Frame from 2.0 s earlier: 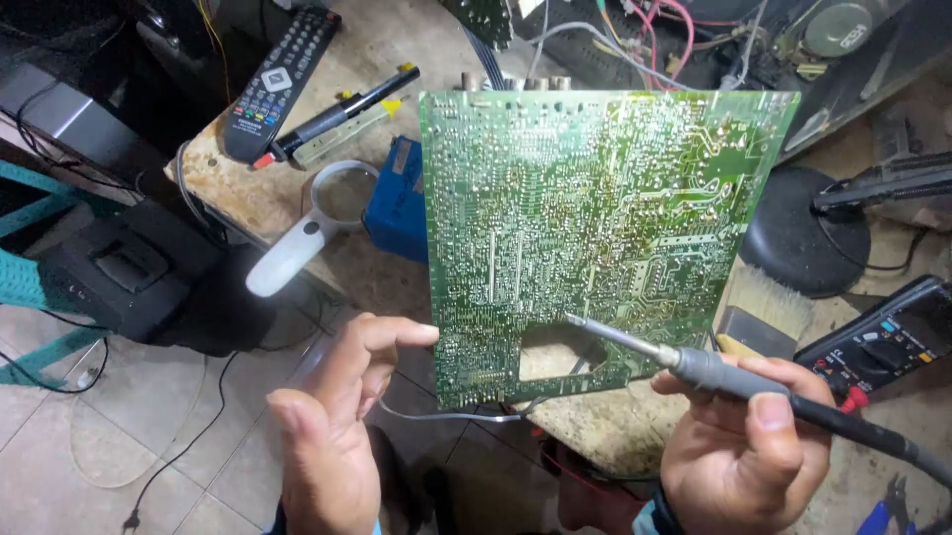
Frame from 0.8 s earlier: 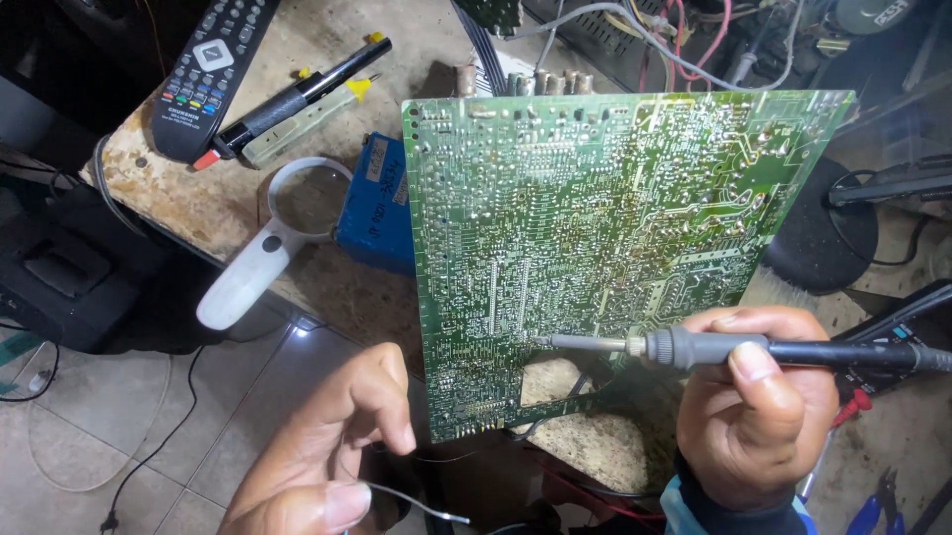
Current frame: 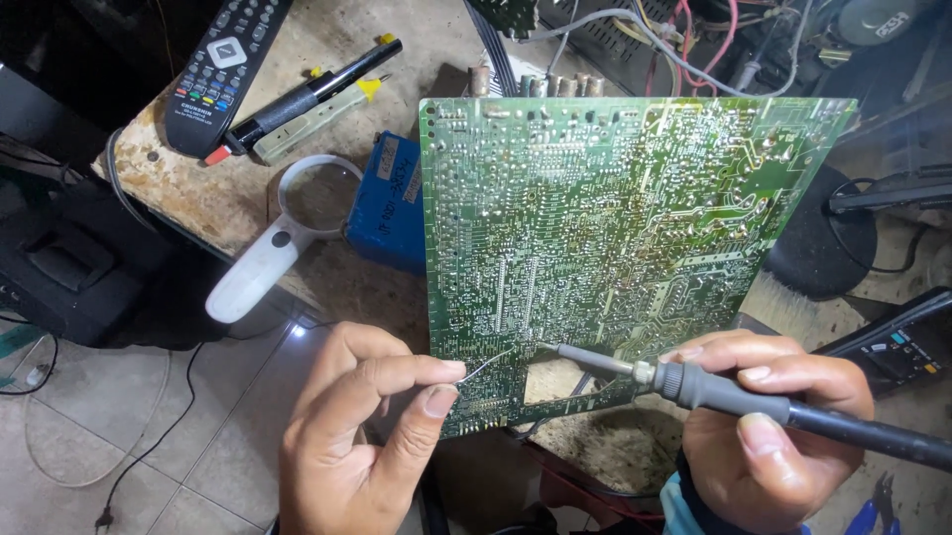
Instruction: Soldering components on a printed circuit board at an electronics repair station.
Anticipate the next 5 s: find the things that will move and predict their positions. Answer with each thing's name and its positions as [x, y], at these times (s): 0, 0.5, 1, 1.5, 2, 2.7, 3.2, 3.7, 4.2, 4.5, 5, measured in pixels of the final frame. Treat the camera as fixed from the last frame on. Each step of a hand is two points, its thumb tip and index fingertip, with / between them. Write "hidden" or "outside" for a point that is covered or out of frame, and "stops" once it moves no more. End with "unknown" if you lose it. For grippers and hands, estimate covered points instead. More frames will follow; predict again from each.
soldering iron with gray and black handle: [739, 401] [722, 383] [719, 379] stops
thin silver solder wire: [480, 367] [502, 352] stops
left hand: [447, 390]/[457, 373] [478, 377]/[478, 359] [474, 369]/[478, 351] stops
right hand: [747, 425]/[760, 384] [731, 401]/[741, 367] [724, 397]/[731, 363] stops

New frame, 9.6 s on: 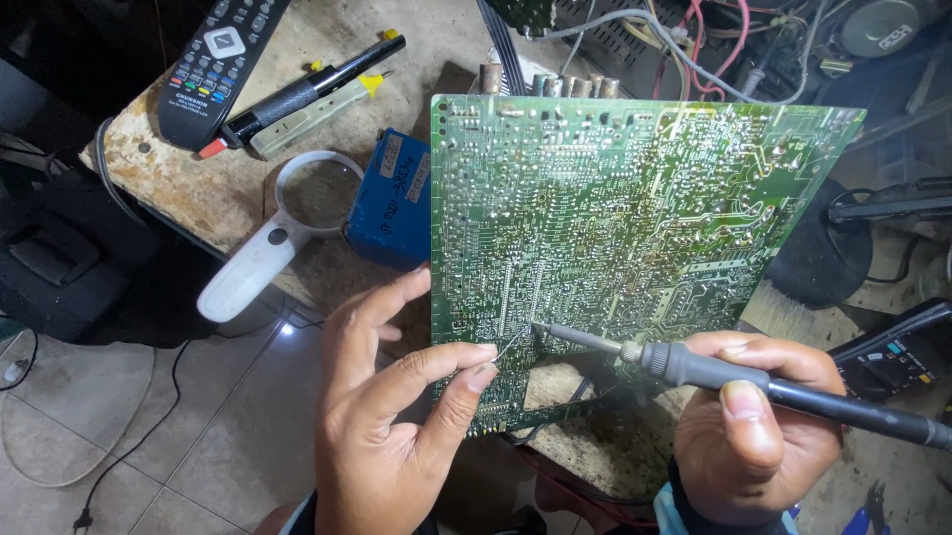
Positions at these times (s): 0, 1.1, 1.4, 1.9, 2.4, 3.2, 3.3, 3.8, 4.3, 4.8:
right hand: [735, 393]/[737, 363] [742, 396]/[745, 363] [740, 394]/[740, 363] [738, 391]/[741, 359] [739, 390]/[739, 358] [741, 390]/[740, 358] [744, 387]/[739, 357] [740, 385]/[739, 356] [761, 397]/[758, 360] [742, 401]/[747, 363]

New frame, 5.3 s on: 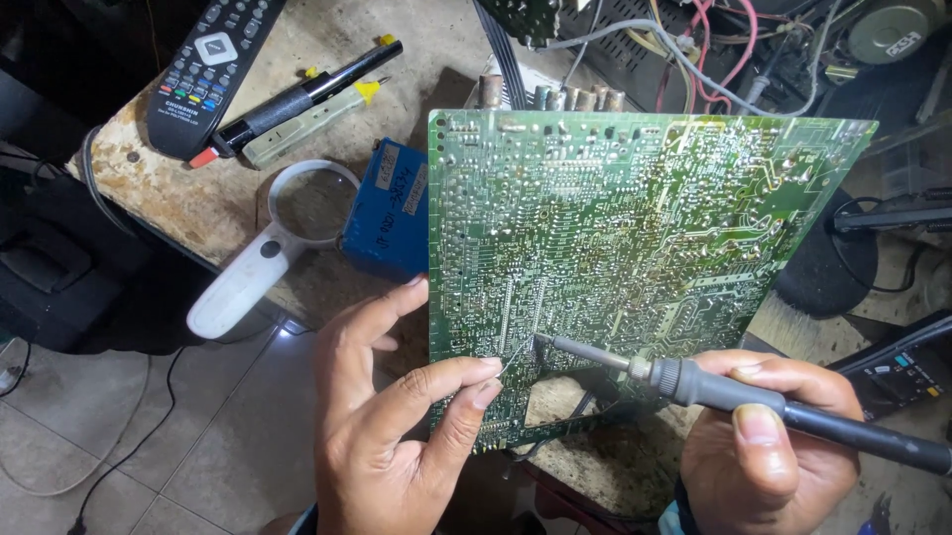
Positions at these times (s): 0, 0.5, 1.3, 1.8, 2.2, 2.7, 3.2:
soldering iron with gray and black handle: [739, 397] [739, 397] [852, 371] [765, 382] [761, 379] stops
right hand: [751, 419]/[757, 382] [750, 417]/[753, 379] [902, 402]/[884, 361] [779, 398]/[774, 368] [772, 402]/[772, 365] [769, 393]/[767, 360] [768, 395]/[767, 362]

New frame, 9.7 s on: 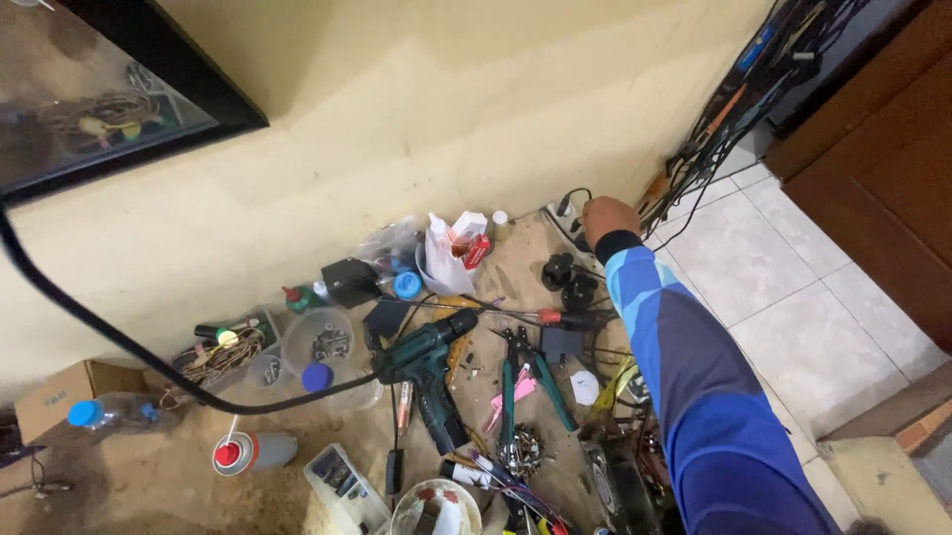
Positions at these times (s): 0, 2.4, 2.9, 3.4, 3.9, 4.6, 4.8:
right hand: [591, 220]/[588, 228] [583, 453]/[591, 440] outside outside outside outside outside

